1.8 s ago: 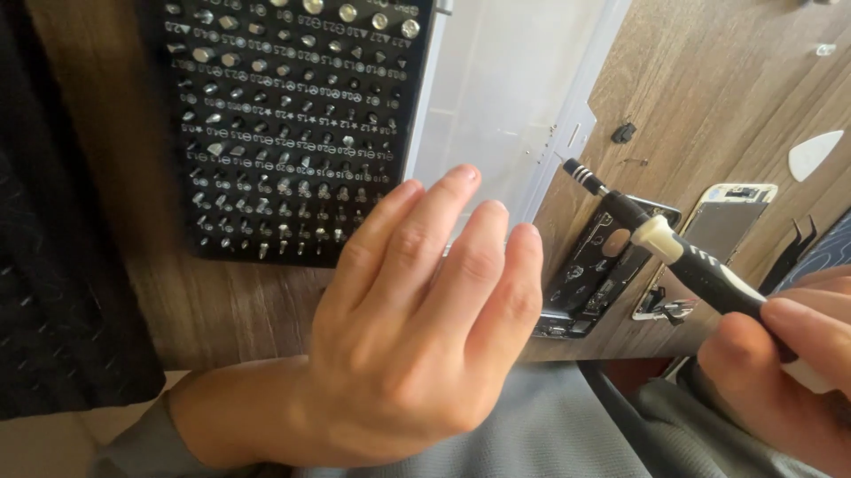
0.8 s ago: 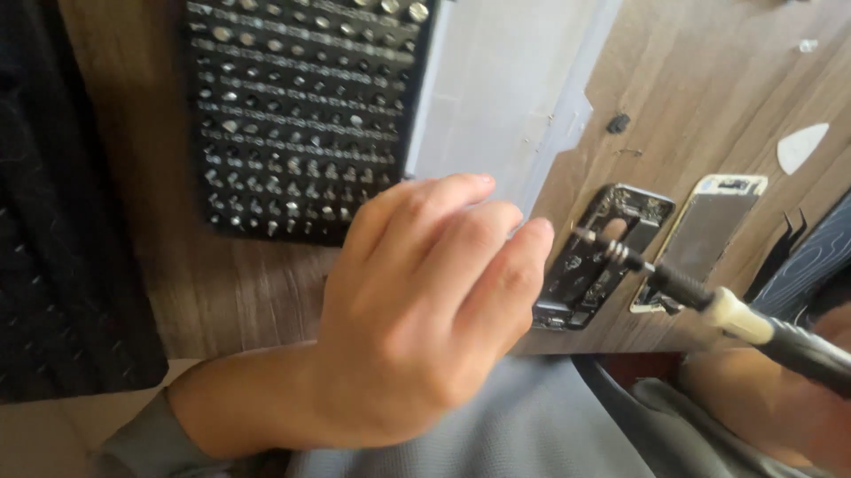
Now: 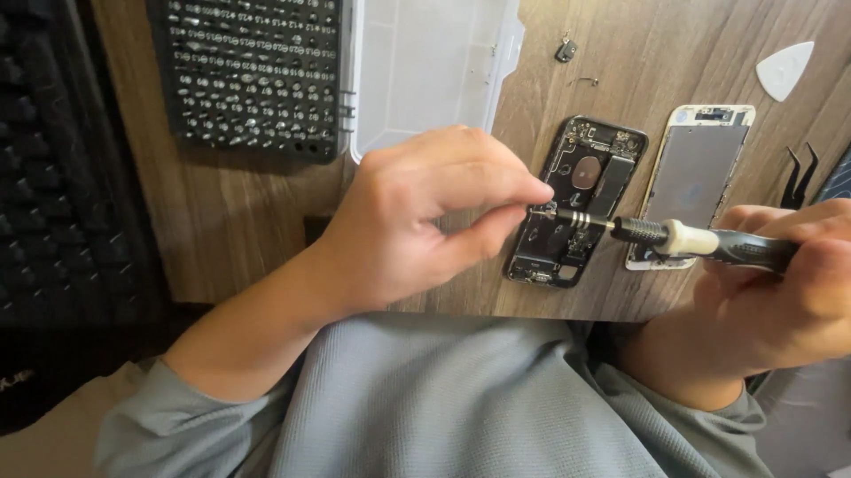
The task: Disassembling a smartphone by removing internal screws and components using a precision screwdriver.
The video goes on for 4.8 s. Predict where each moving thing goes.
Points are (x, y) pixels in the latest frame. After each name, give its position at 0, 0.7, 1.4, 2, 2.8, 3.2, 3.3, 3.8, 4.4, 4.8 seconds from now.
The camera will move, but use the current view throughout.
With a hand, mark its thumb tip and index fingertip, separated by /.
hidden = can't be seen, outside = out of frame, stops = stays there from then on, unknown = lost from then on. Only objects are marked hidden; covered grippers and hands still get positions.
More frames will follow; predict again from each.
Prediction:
black and white precision screwdriver: (694, 240) (688, 240) (713, 262) (697, 293) (686, 300) (683, 298) (686, 294) (682, 270) stops
left hand: (526, 199)/(544, 197) (523, 202)/(534, 210) (536, 223)/(543, 213) (525, 239)/(551, 222) (532, 242)/(554, 223) (540, 244)/(552, 233) (543, 241)/(551, 237) (539, 239)/(550, 248) (537, 238)/(546, 248) (540, 253)/(549, 249)
right hand: (832, 247)/(766, 288) (832, 256)/(772, 261) outside/(779, 289) (848, 367)/(795, 314) (834, 383)/(794, 336) (838, 379)/(790, 335) (842, 365)/(793, 322) (847, 295)/(775, 262) outside/(780, 264) (850, 300)/(781, 272)

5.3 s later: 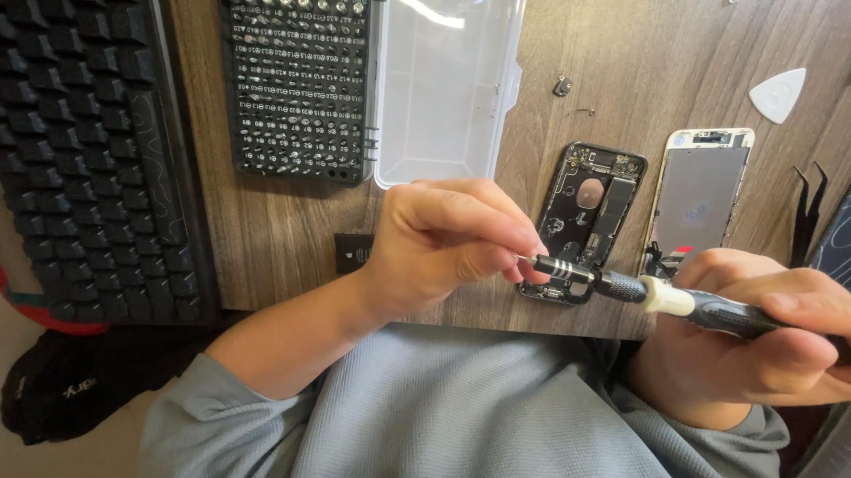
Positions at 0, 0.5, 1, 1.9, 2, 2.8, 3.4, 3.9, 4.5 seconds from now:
black and white precision screwdriver: (672, 299) (671, 298) (670, 297) (669, 313) (681, 319) (641, 375) (621, 364) (610, 360) (602, 353)
left hand: (510, 261)/(527, 251) (513, 263)/(527, 246) (514, 264)/(524, 247) (515, 274)/(527, 236) (479, 250)/(518, 206) (512, 298)/(553, 262) (521, 275)/(541, 264) (523, 269)/(538, 264) (530, 268)/(539, 265)
right hand: (820, 359)/(778, 307) (813, 359)/(772, 305) (813, 357)/(774, 309) (808, 388)/(735, 352) (827, 396)/(762, 343) (682, 452)/(716, 429) (648, 426)/(679, 408) (639, 417)/(661, 396) (630, 402)/(650, 380)

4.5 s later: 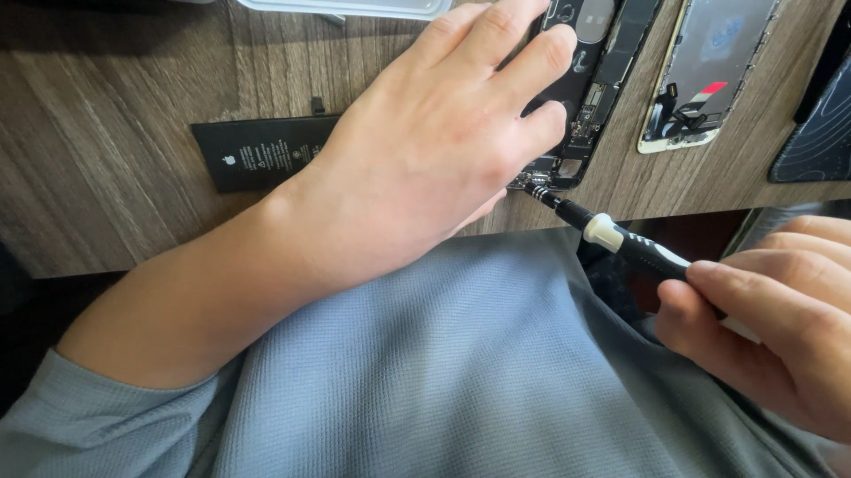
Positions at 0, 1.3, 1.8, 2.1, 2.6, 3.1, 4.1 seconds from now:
black and white precision screwdriver: (617, 240) hidden hidden hidden (598, 249) (603, 248) (611, 246)
left hand: (513, 125)/(529, 115) (522, 131)/(526, 117) (525, 127)/(523, 122) (534, 131)/(525, 123) (529, 131)/(520, 135) stops

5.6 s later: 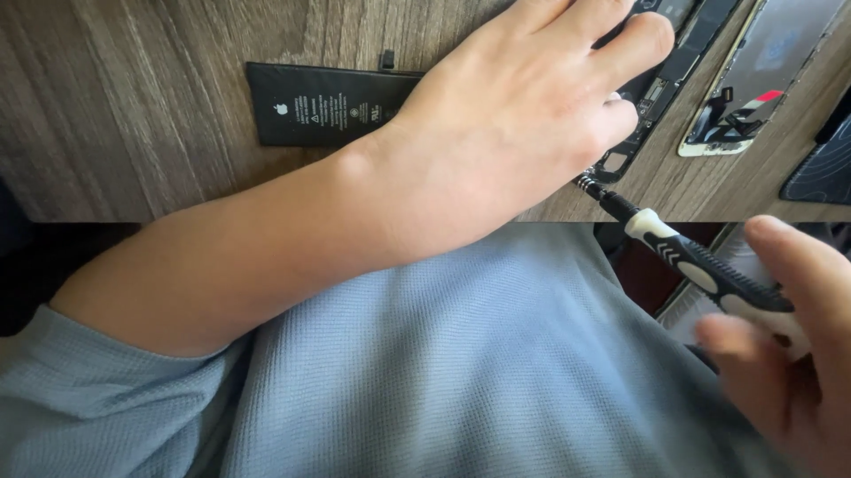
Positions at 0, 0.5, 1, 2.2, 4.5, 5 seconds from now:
black and white precision screwdriver: (665, 239) (677, 233) (680, 226) (674, 189) hidden hidden
left hand: (586, 122)/(579, 121) (589, 126)/(582, 120) (586, 114)/(579, 124) (544, 109)/(576, 111) (647, 128)/(613, 167) (635, 166)/(599, 183)
right hand: (702, 328)/(756, 230) (763, 292)/(776, 211) (758, 289)/(754, 257) (783, 191)/(750, 179) unknown

